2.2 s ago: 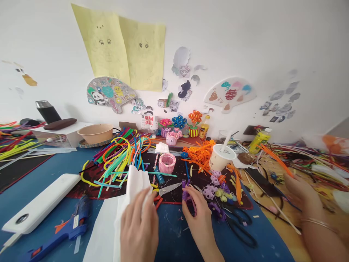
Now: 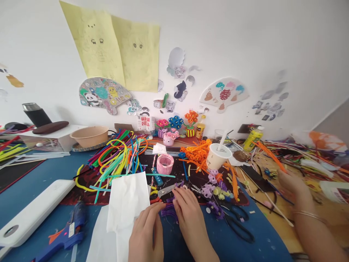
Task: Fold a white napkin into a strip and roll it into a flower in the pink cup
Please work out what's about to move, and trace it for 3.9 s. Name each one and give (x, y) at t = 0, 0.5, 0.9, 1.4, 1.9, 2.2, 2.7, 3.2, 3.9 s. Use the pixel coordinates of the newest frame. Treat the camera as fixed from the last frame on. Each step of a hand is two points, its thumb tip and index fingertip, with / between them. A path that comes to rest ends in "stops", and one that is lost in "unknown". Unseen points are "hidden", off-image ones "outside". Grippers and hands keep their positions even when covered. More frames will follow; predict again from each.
pink pipe cleaners: (183, 202) (183, 208) (182, 210) (185, 205) (184, 208) (186, 204) (189, 199) (185, 199) (189, 202)
left hand: (158, 217)/(165, 207) (156, 218)/(162, 211) (135, 214)/(139, 206) unknown
right hand: (175, 202)/(171, 191) (183, 206)/(180, 190) (182, 207)/(177, 189) (196, 202)/(189, 197) (189, 204)/(188, 199) (195, 197)/(191, 194) (196, 193)/(191, 192) (189, 201)/(188, 201) (193, 208)/(193, 195)

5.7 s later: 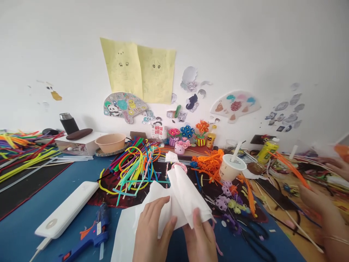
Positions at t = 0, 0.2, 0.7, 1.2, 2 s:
white napkin: (173, 204) (172, 203) (169, 206) (169, 206) (151, 209)
left hand: (172, 217)/(170, 201) (171, 209)/(169, 200) (172, 209)/(169, 197) (160, 200)/(166, 193) (184, 209)/(186, 185)
right hand: (194, 214)/(184, 201) (188, 215)/(180, 203) (175, 216)/(172, 203) (173, 219)/(169, 211) (186, 198)/(188, 201)

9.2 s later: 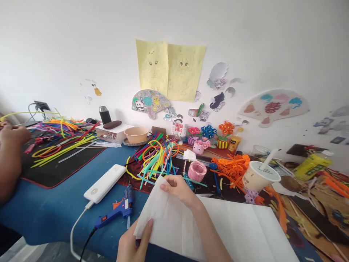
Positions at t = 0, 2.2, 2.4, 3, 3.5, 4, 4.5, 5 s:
white napkin: (213, 226) (191, 215) (193, 227) (214, 224) (208, 223) (204, 222) (206, 224) (206, 218)
right hand: (159, 186)/(158, 188) (283, 240)/(271, 225) (293, 247)/(285, 233) (312, 260)/(319, 252) outside/(301, 246) unknown

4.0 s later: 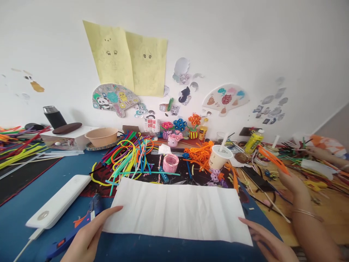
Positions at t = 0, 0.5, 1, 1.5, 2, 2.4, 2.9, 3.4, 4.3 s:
left hand: (104, 222)/(120, 207) (104, 226)/(124, 211) (99, 218)/(109, 213) (106, 211)/(106, 213) (113, 202)/(111, 205) (117, 202)/(113, 203) (150, 220)/(161, 204) (173, 230)/(185, 212) (170, 228)/(180, 210)

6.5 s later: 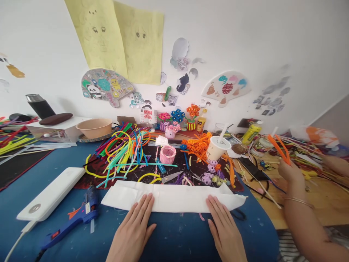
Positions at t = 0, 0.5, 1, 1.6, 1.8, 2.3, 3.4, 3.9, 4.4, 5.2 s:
white napkin: (174, 198) (170, 198) (169, 199) (172, 200) (172, 201) (170, 198) (171, 203) (172, 204) (175, 205) (177, 207)
left hand: (153, 220)/(157, 200) (139, 221)/(139, 198) (130, 218)/(122, 197) (133, 217)/(129, 196) (143, 213)/(151, 194) (155, 216)/(166, 202) (159, 216)/(172, 203) (170, 221)/(177, 210) (165, 218)/(173, 205) (142, 220)/(156, 203)
right hand: (208, 221)/(207, 201) (221, 220)/(223, 200) (225, 221)/(228, 200) (216, 219)/(224, 199) (191, 216)/(192, 195) (174, 211)/(171, 195) (193, 218)/(182, 208) (189, 220)/(177, 211) (194, 214)/(182, 206) (200, 220)/(187, 212)

